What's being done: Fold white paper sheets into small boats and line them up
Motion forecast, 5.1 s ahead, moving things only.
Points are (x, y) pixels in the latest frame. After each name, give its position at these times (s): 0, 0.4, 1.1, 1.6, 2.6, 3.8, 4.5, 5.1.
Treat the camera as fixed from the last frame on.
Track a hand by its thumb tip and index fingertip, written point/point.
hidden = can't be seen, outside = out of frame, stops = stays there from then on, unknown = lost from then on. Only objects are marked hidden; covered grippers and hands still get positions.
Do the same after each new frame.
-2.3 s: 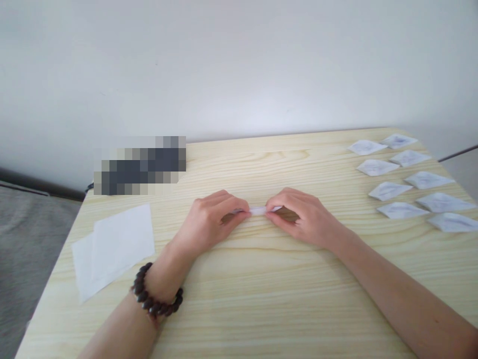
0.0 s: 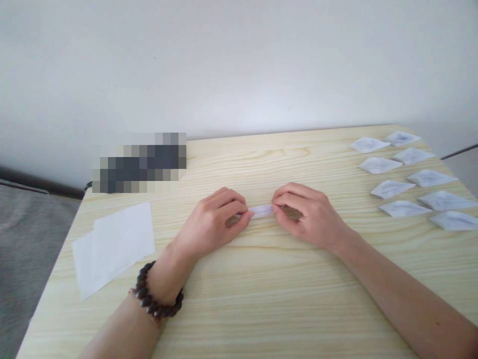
left hand: (250, 213)/(249, 219) (252, 220)/(249, 225) (251, 211)/(253, 213) (251, 213)/(252, 215) (260, 219)/(258, 214) (262, 223)/(263, 219) (258, 219)/(264, 215) (258, 217)/(264, 216)
right hand: (277, 207)/(275, 212) (277, 217)/(273, 219) (269, 220)/(268, 213) (277, 216)/(271, 216) (276, 220)/(274, 219) (278, 219)/(279, 218) (277, 216)/(276, 217) (275, 220)/(269, 217)

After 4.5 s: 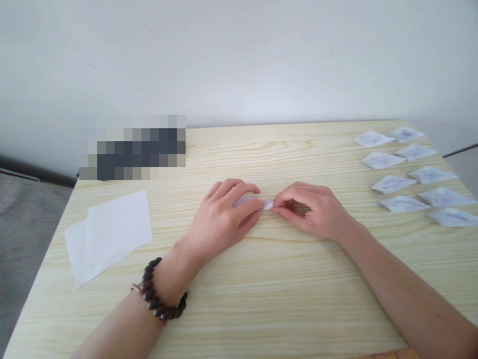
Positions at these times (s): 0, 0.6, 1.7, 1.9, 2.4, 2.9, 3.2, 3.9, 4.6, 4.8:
white paper boat: (255, 202) (261, 193) (260, 193) (260, 195) (256, 198) (253, 198) (260, 199) stops
left hand: (258, 210)/(264, 207) (258, 208)/(264, 208) (262, 215)/(267, 216) (264, 216)/(264, 215) (265, 216)/(265, 213) (247, 199)/(248, 202) (251, 203)/(255, 201) (251, 200)/(251, 201) (255, 202)/(255, 198) (252, 204)/(254, 198)
right hand: (277, 208)/(276, 209) (275, 211)/(269, 209) (277, 211)/(269, 216) (276, 212)/(269, 216) (275, 218)/(270, 214) (275, 211)/(270, 213) (281, 204)/(274, 208) (270, 203)/(269, 202) (265, 200)/(260, 199) (268, 199)/(262, 198)

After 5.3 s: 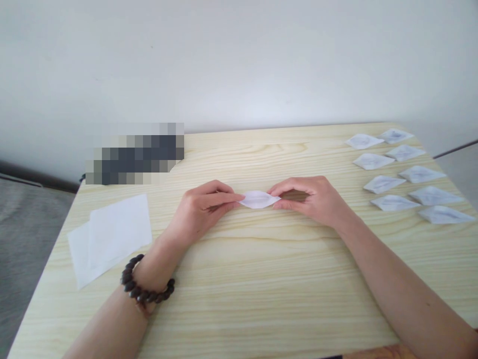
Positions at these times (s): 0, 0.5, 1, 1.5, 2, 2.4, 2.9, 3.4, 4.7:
white paper boat: (258, 199) (255, 205) (254, 204) (253, 203) (252, 193) (354, 232) (399, 229) stops
white paper sheet: (120, 228) (120, 228) (120, 228) (120, 228) (120, 228) (120, 228) (120, 228) (120, 228) (247, 195)
left hand: (237, 203)/(246, 200) (240, 204)/(243, 205) (238, 204)/(244, 207) (239, 200)/(241, 200) (239, 201)/(238, 190) (253, 206)/(259, 200) (254, 207)/(261, 199) (244, 216)/(249, 197) (240, 204)/(230, 187)
right hand: (274, 206)/(272, 198) (274, 201)/(271, 203) (272, 202)/(271, 206) (270, 204)/(267, 201) (275, 192)/(269, 192) (387, 230)/(373, 229) (432, 225)/(421, 211) (280, 216)/(275, 220) (264, 197)/(262, 178)

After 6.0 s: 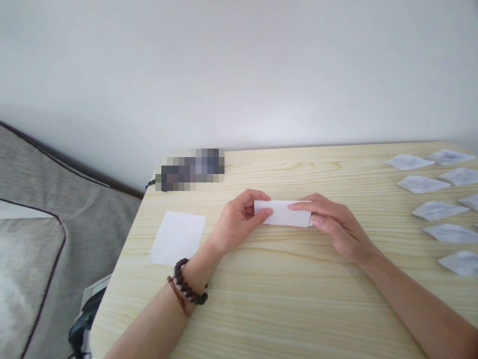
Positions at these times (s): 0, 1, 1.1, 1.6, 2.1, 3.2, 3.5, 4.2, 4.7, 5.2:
white paper sheet: (284, 212) (283, 219) (284, 220) (283, 219) (283, 220) (287, 231) (285, 231) (279, 219) (282, 230) (303, 224)
left hand: (276, 212)/(269, 203) (273, 209)/(275, 211) (273, 209)/(274, 212) (274, 210)/(275, 210) (274, 209)/(275, 209) (280, 224)/(284, 223) (277, 221)/(281, 223) (268, 210)/(267, 211) (272, 221)/(275, 226) (259, 209)/(265, 208)
right hand: (309, 219)/(289, 211) (295, 217)/(289, 211) (294, 217)/(289, 211) (293, 220)/(289, 211) (292, 220)/(289, 212) (290, 224)/(290, 227) (293, 221)/(288, 226) (316, 210)/(310, 214) (294, 225)/(292, 229) (307, 213)/(307, 219)

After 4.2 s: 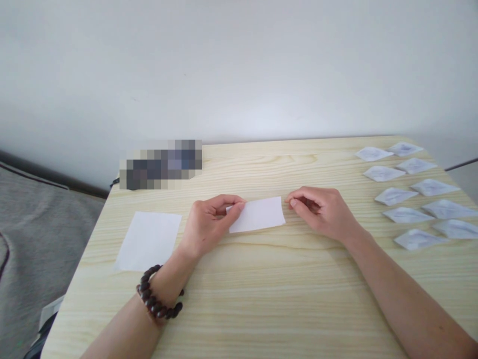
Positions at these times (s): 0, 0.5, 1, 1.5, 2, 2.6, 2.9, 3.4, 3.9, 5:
white paper sheet: (256, 214) (260, 225) (278, 218) (269, 200) (270, 194) (269, 201) (270, 204) (265, 206) (263, 204) (262, 203)
left hand: (245, 205)/(245, 207) (249, 217)/(254, 222) (237, 205)/(243, 204) (259, 214)/(266, 207) (263, 203)/(269, 190) (259, 203)/(270, 196) (260, 203)/(269, 195) (260, 201)/(261, 196) (258, 200)/(265, 196) (267, 203)/(263, 195)
right hand: (292, 203)/(287, 207) (271, 219)/(269, 223) (284, 206)/(285, 212) (280, 195)/(283, 187) (280, 192)/(282, 173) (279, 197)/(278, 185) (281, 197)/(282, 192) (281, 204)/(269, 201) (282, 206)/(267, 202) (285, 206)/(271, 204)

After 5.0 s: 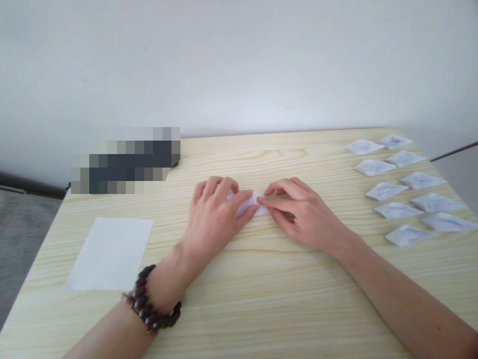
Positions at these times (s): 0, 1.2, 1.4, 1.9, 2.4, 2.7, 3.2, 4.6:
white paper sheet: (249, 204) (253, 205) (249, 206) (252, 228) (251, 227) (255, 237) (252, 230) (256, 224)
left hand: (253, 204)/(250, 196) (251, 202)/(253, 191) (251, 203)/(252, 195) (257, 209)/(256, 217) (255, 208)/(250, 219) (262, 221)/(259, 227) (255, 211)/(254, 223) (247, 212)/(263, 215)
right hand: (274, 207)/(258, 205) (279, 207)/(278, 218) (277, 205)/(269, 203) (270, 214)/(274, 222) (280, 219)/(286, 228) (272, 223)/(278, 231) (279, 220)/(287, 229) (281, 205)/(286, 213)

